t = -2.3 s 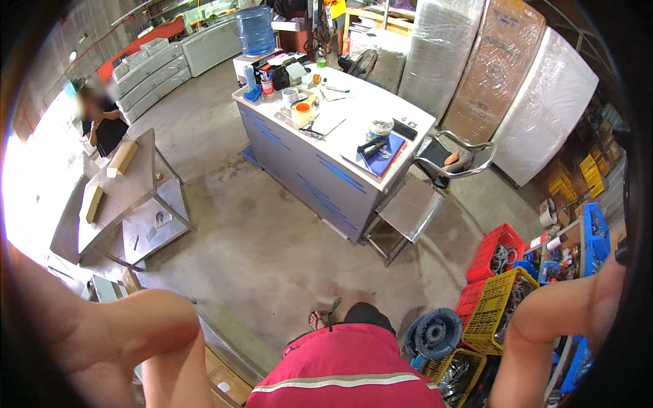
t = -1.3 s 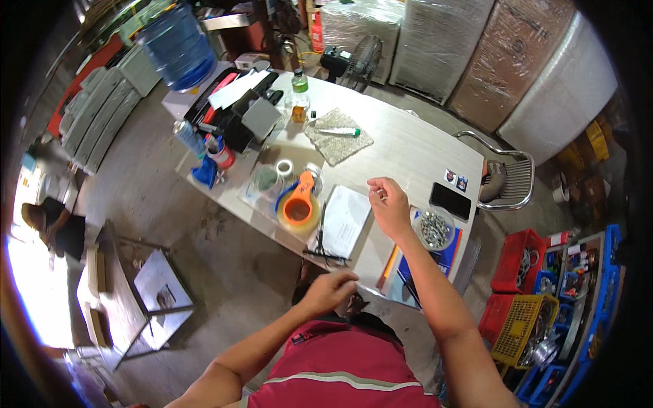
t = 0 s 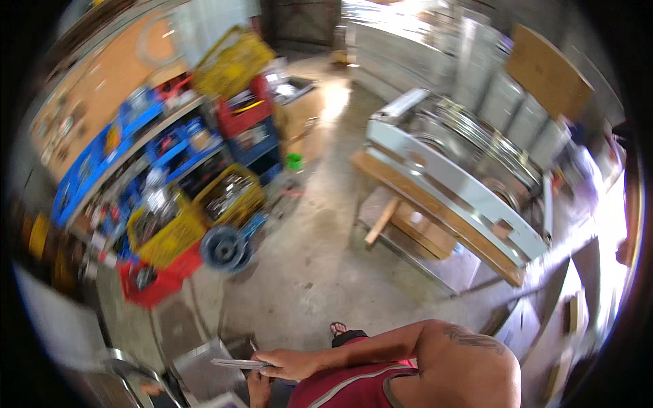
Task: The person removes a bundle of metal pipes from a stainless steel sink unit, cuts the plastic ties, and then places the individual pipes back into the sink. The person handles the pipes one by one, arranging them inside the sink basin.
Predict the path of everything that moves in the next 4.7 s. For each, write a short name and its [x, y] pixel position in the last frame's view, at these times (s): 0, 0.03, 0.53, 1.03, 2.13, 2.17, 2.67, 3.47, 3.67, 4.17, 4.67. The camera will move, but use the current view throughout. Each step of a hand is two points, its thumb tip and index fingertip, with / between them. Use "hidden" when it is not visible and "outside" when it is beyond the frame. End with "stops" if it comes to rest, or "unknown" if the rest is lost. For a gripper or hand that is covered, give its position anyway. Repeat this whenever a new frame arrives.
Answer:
utility knife with green end: [243, 364] [250, 344] [320, 167] [361, 110] [445, 113] [446, 117] [450, 122] [450, 117] stops
left hand: [268, 371]/[267, 364] [267, 359]/[266, 352] [282, 225]/[284, 227] [319, 145]/[319, 149] [434, 86]/[436, 88] [440, 89]/[443, 91] [456, 118]/[457, 121] stops
right hand: [262, 373]/[251, 362] [265, 354]/[255, 343] [322, 182]/[320, 187] [357, 116]/[353, 118] [438, 114]/[436, 117] [440, 117]/[437, 121] [446, 122]/[443, 126] [444, 116]/[441, 122] [445, 116]/[442, 122] [444, 122]/[439, 126] [442, 116]/[439, 121]

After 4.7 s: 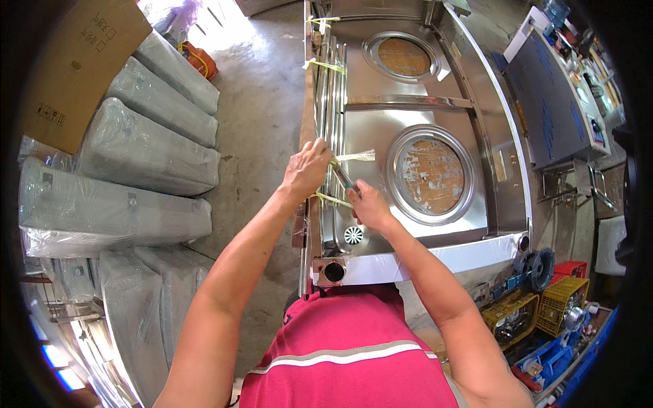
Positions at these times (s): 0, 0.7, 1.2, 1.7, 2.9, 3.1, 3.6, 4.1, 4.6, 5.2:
utility knife with green end: [345, 178] [358, 189] [321, 219] [317, 207] [335, 105] [346, 99] [344, 99] [338, 96] [348, 98] [350, 55]
yellow plastic ties: [342, 159] [313, 191] [324, 190] [334, 186] [312, 65] [328, 73] [330, 86] [331, 86] [331, 71] [322, 26]
left hand: [323, 162]/[325, 159] [303, 201]/[296, 189] [312, 196]/[315, 193] [326, 197]/[329, 193] [307, 71]/[304, 71] [328, 74]/[324, 71] [324, 82]/[327, 82] [325, 85]/[326, 81] [325, 70]/[325, 68] [316, 24]/[313, 27]
right hand: [348, 192]/[355, 196] [366, 211]/[371, 198] [322, 234]/[332, 224] [316, 227]/[322, 217] [326, 113]/[334, 116] [340, 101]/[350, 107] [339, 99]/[349, 103] [334, 97]/[343, 101] [345, 99]/[350, 104] [346, 57]/[355, 61]

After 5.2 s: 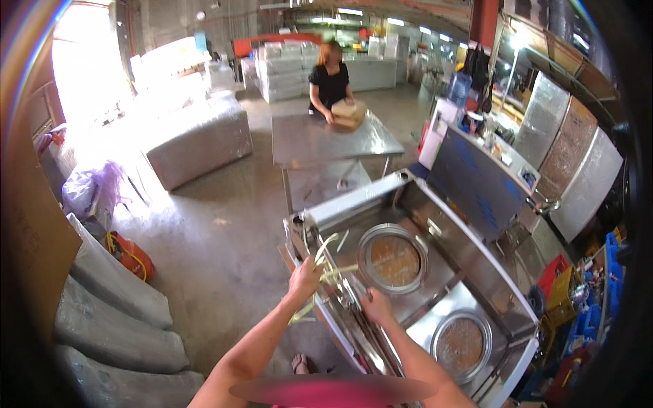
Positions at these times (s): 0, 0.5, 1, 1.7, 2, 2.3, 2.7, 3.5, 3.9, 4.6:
utility knife with green end: [362, 290] [348, 286] [345, 284] [427, 328] [483, 370] outside outside outside outside outside
bundle of steel pipes: [352, 311] [352, 311] [352, 311] [352, 311] [352, 311] [352, 311] [352, 311] [352, 311] [352, 311] [374, 360]
yellow plastic ties: [321, 263] [332, 276] [334, 275] [232, 334] [188, 296] [356, 257] outside [463, 350] [421, 279] [390, 302]
left hand: [316, 265]/[308, 265] [327, 278]/[322, 276] [326, 278]/[321, 278] [215, 325]/[218, 328] [183, 279]/[182, 278] [359, 276]/[360, 270] outside [478, 341]/[474, 349] [422, 314]/[429, 296] [375, 352]/[398, 342]
right hand: [363, 296]/[368, 294] [347, 289]/[351, 285] [349, 291]/[353, 287] [425, 341]/[427, 341] [477, 377]/[473, 379] outside outside outside outside outside

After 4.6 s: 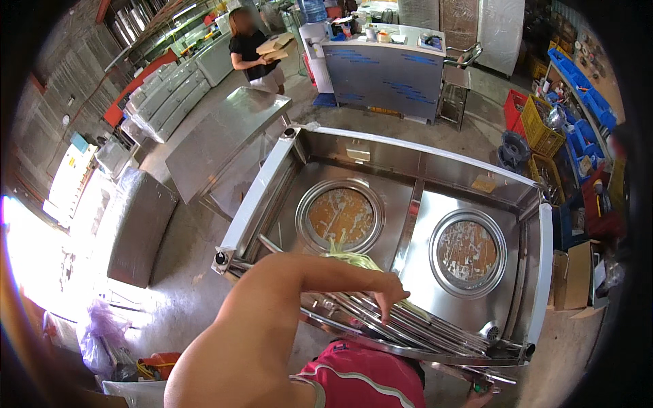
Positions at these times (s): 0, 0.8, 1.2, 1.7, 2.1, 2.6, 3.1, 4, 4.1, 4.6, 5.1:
utility knife with green end: [484, 388] outside [491, 310] [411, 221] [419, 242] [466, 329] [462, 317] [498, 319] [504, 293] [466, 252] [432, 276]
bundle of steel pipes: [393, 318] [414, 271] [414, 265] [415, 268] [412, 264] [415, 275] [421, 267] [430, 271] [427, 271] [416, 267] [414, 257]
yellow plastic ties: [362, 265] [378, 190] [349, 218] [366, 240] [365, 243] [391, 274] [397, 257] [402, 251] [398, 261] [368, 282] [374, 287]
left hand: [381, 322]/[399, 294] [390, 230]/[396, 213] [351, 218]/[348, 215] [385, 229]/[377, 218] [386, 235]/[378, 219] [420, 285]/[431, 273] [437, 264]/[441, 260] [444, 262]/[446, 257] [436, 274]/[439, 268] [391, 302]/[396, 293] [403, 245]/[371, 253]
right hand: [496, 378]/[494, 372] outside [486, 324]/[488, 313] [419, 229]/[422, 226] [428, 255]/[431, 255] [470, 335]/[474, 332] [467, 329]/[470, 325] [502, 332]/[505, 320] [502, 301]/[506, 286] [453, 267]/[465, 257] [423, 280]/[432, 270]

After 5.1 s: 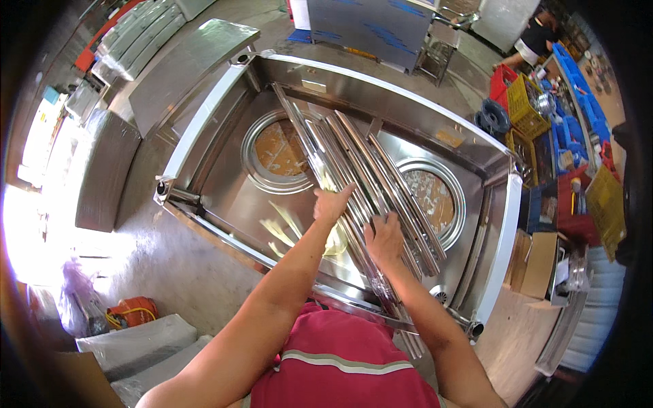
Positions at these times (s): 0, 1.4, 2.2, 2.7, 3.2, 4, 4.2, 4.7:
utility knife with green end: [380, 222] [381, 220] [406, 191] [421, 170] [189, 238] [92, 202] [88, 196] [101, 171]
bundle of steel pipes: [362, 199] [351, 204] [346, 215] [383, 217] stops
yellow plastic ties: [316, 226] [308, 243] [232, 242] [266, 315] [234, 336] [154, 294] [144, 279] [113, 227]
left hand: [351, 184]/[317, 189] [324, 206]/[326, 212] [195, 197]/[204, 212] [265, 333]/[271, 336] [233, 346]/[235, 350] [153, 292]/[165, 299] [142, 278]/[151, 285] [114, 228]/[115, 237]
right hand: [369, 225]/[380, 216] [373, 220]/[390, 225] [399, 202]/[418, 195] [405, 181]/[410, 175] [183, 231]/[175, 216] [94, 204]/[95, 204] [88, 201]/[89, 199] [99, 176]/[103, 170]

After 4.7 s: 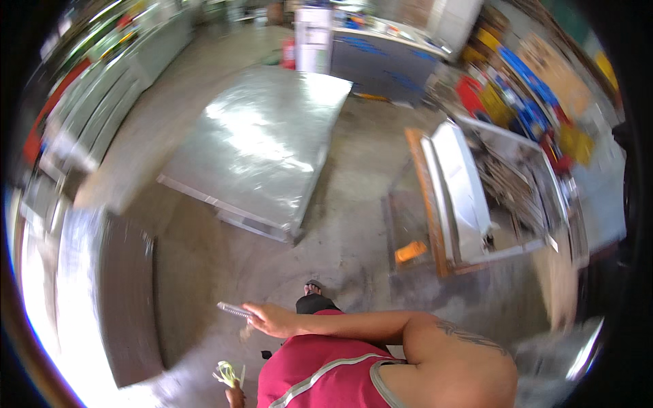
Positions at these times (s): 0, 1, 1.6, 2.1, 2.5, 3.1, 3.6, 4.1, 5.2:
utility knife with green end: [238, 310] [392, 354] [474, 369] [537, 334] [564, 306] [565, 287] [573, 267] [572, 247] [589, 222]
yellow plastic ties: [229, 375] [384, 307] [472, 324] [526, 338] [557, 306] [581, 197] [568, 203] [568, 203] hidden
left hand: [234, 376]/[241, 386] [366, 318]/[372, 317] [466, 330]/[457, 327] [526, 336]/[521, 335] [561, 302]/[558, 301] [579, 201]/[579, 200] [568, 208]/[567, 207] [567, 251]/[565, 250] [597, 252]/[597, 248]
right hand: [246, 321]/[239, 307] [385, 358]/[392, 356] [476, 365]/[471, 363] [537, 331]/[537, 329] [563, 304]/[561, 303] [563, 284]/[562, 285] [573, 266]/[570, 267] [571, 247]/[570, 248] [587, 223]/[584, 223]

